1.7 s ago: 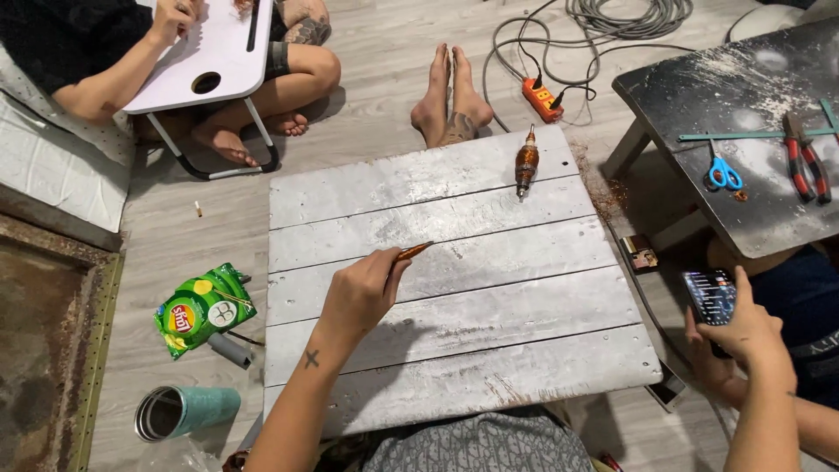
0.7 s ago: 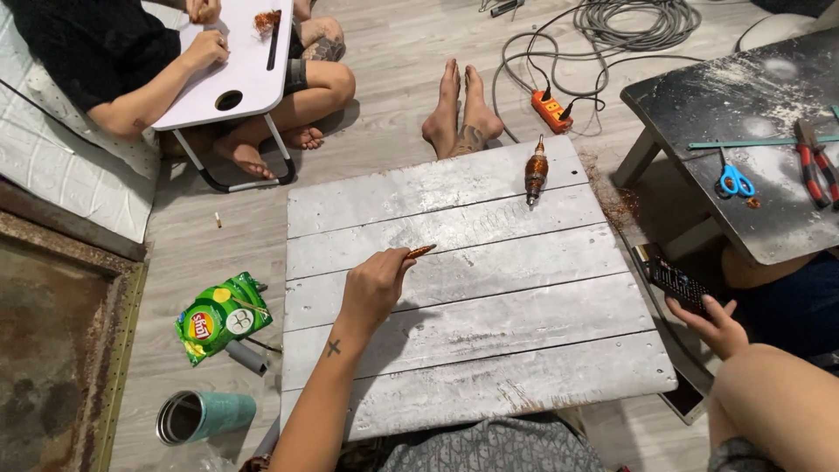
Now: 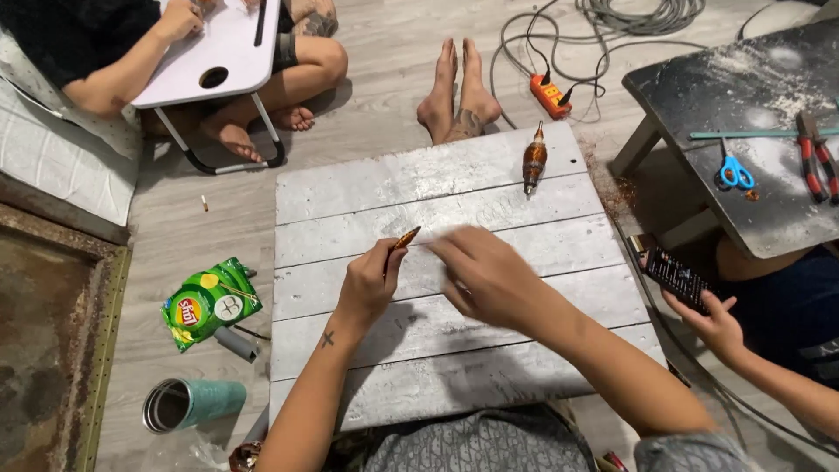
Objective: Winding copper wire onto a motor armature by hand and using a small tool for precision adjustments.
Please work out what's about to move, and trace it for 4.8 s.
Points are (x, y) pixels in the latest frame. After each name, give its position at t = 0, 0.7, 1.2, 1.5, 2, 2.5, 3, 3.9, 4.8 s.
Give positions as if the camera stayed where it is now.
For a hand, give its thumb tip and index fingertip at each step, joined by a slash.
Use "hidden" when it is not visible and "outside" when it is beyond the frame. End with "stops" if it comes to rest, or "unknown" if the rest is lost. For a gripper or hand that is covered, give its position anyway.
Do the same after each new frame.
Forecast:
slim copper-wound rod: (405, 240) (428, 275) (414, 244) (403, 223) (405, 218) (434, 271) (416, 235) (442, 272) (427, 235)
left hand: (404, 247)/(402, 247) (423, 279)/(420, 291) (410, 254)/(412, 259) (392, 235)/(403, 239) (397, 236)/(402, 240) (421, 277)/(422, 288) (408, 254)/(402, 249) (424, 274)/(422, 293) (420, 243)/(414, 262)
right hand: (443, 287)/(446, 268) (427, 259)/(430, 262) (429, 272)/(430, 271) (433, 253)/(433, 253) (428, 244)/(420, 247) (441, 247)/(440, 252) (431, 250)/(428, 258) (435, 246)/(443, 246) (438, 253)/(432, 251)

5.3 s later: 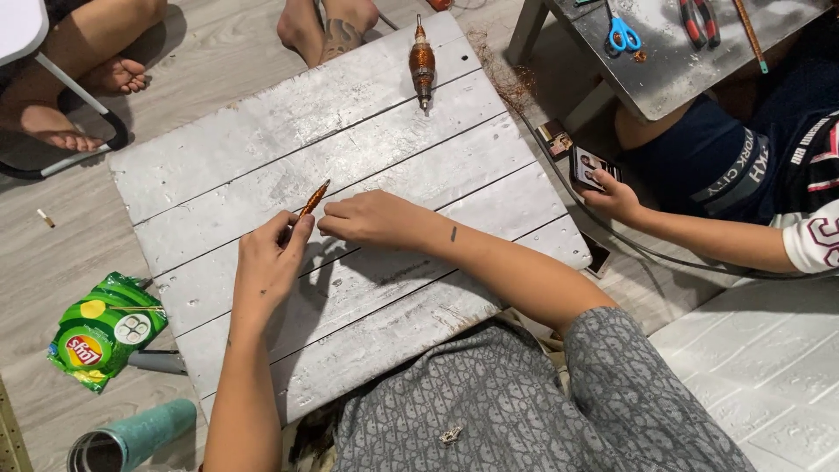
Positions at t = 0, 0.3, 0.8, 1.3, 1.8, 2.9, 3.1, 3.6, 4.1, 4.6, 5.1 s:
slim copper-wound rod: (312, 202) (313, 202) (317, 204) (318, 206) (319, 207) (316, 209) (316, 209) (314, 207) (349, 245) (312, 204) (332, 234)
left hand: (305, 216)/(306, 243) (307, 216)/(306, 242) (312, 224)/(308, 237) (313, 227)/(308, 239) (316, 226)/(312, 238) (311, 224)/(312, 228) (311, 223)/(313, 226) (306, 224)/(318, 229) (340, 255)/(344, 259) (306, 224)/(318, 232) (323, 242)/(333, 244)
right hand: (329, 224)/(320, 220) (331, 225)/(320, 222) (345, 233)/(340, 229) (346, 236)/(341, 231) (341, 237)/(343, 232) (339, 230)/(336, 229) (338, 231)/(337, 231) (337, 231)/(330, 228) (349, 216)/(336, 221) (348, 224)/(321, 220) (350, 224)/(330, 225)

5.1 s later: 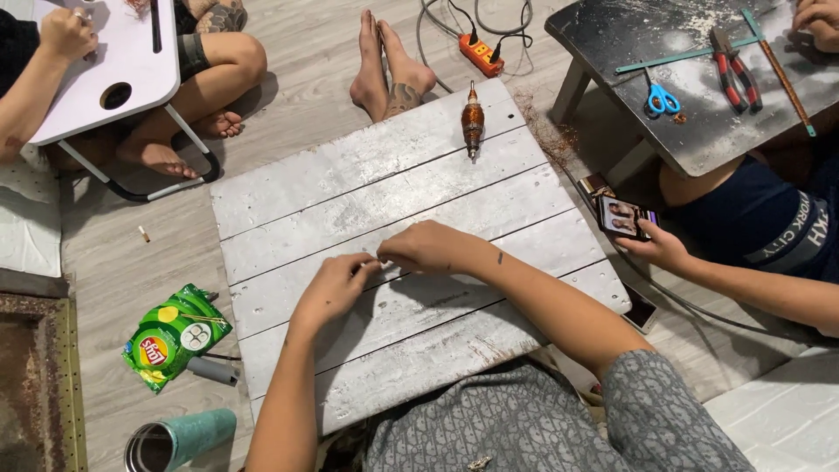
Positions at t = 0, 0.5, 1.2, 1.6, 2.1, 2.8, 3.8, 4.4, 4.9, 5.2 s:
slim copper-wound rod: (379, 260) (397, 282) (398, 285) (370, 239) (363, 235) (372, 236) (375, 274) (369, 240) (366, 234) (392, 281)
left hand: (371, 265)/(378, 269) (382, 285)/(386, 298) (380, 290)/(388, 303) (359, 256)/(368, 268) (352, 253)/(359, 262) (362, 256)/(371, 265) (371, 276)/(372, 295) (362, 258)/(370, 269) (356, 249)/(362, 260) (376, 287)/(383, 299)
right hand: (395, 252)/(377, 253) (396, 250)/(379, 252) (395, 255)/(381, 259) (394, 260)/(381, 265) (394, 267)/(384, 270) (397, 254)/(395, 260) (394, 255)/(386, 261) (397, 255)/(389, 258) (404, 266)/(387, 268) (402, 250)/(390, 254)

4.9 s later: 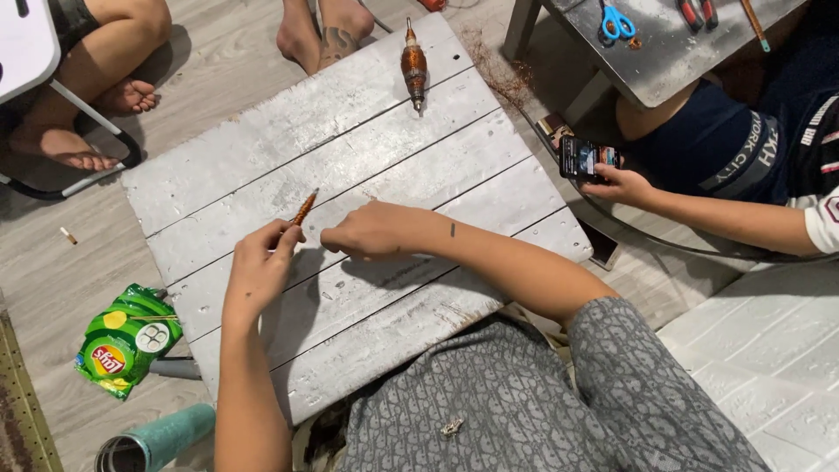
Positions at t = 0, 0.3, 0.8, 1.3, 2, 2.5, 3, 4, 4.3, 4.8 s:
slim copper-wound rod: (303, 211) (339, 260) (287, 215) (317, 241) (315, 231) (345, 270) (317, 245) (338, 253) (314, 240) (320, 239)
left hand: (294, 229)/(304, 241) (322, 269)/(332, 280) (282, 234)/(297, 245) (306, 250)/(316, 254) (303, 246)/(312, 252) (324, 274)/(335, 282) (303, 258)/(312, 276) (316, 271)/(328, 268) (300, 251)/(319, 261) (298, 253)/(320, 256)
right hand: (352, 240)/(335, 245) (348, 224)/(334, 230) (340, 238)/(317, 237) (341, 226)/(317, 226) (341, 237)/(324, 241) (343, 211)/(324, 216) (335, 232)/(321, 238) (323, 216)/(326, 216) (325, 237)/(320, 239) (335, 225)/(328, 233)

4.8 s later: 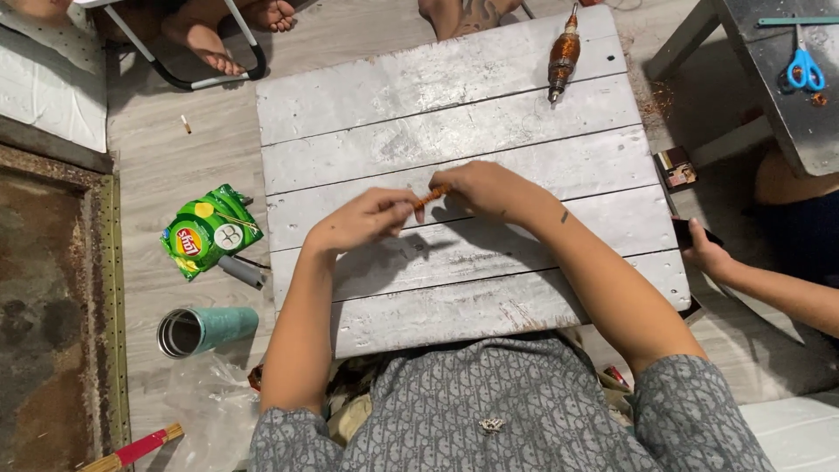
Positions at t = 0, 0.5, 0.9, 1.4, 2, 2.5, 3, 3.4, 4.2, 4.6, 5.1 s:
slim copper-wound rod: (431, 197) (419, 178) (438, 201) (422, 177) (421, 182) (425, 205) (431, 203) (417, 166) (418, 162) (436, 207) (439, 215)
left hand: (408, 203)/(424, 213) (399, 190)/(408, 206) (413, 209)/(429, 222) (405, 190)/(416, 199) (408, 197)/(417, 205) (412, 210)/(420, 220) (411, 208)/(421, 222) (398, 182)/(409, 190) (401, 181)/(410, 196) (423, 211)/(433, 224) (419, 222)/(416, 248)

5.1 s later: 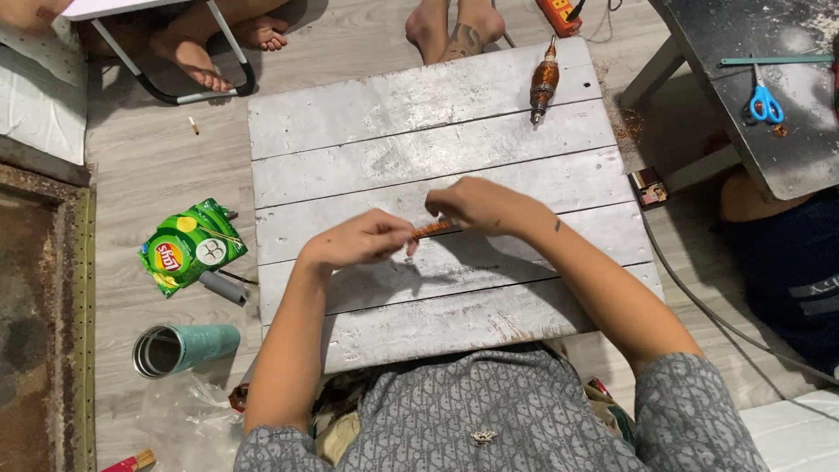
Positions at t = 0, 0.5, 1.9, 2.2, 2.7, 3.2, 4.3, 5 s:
slim copper-wound rod: (430, 229) (431, 234) (417, 193) (438, 249) (426, 212) (418, 191) (426, 195) (430, 200)
left hand: (411, 235)/(407, 261) (409, 238)/(404, 262) (400, 208)/(402, 231) (422, 245)/(409, 269) (405, 219)/(415, 228) (399, 201)/(395, 219) (399, 202)/(400, 207) (407, 207)/(405, 212)
right hand: (446, 206)/(433, 212) (444, 221)/(437, 227) (438, 222)/(431, 229) (442, 202)/(429, 208) (440, 197)/(424, 198) (437, 225)/(426, 230) (441, 199)/(437, 206) (448, 208)/(443, 216)

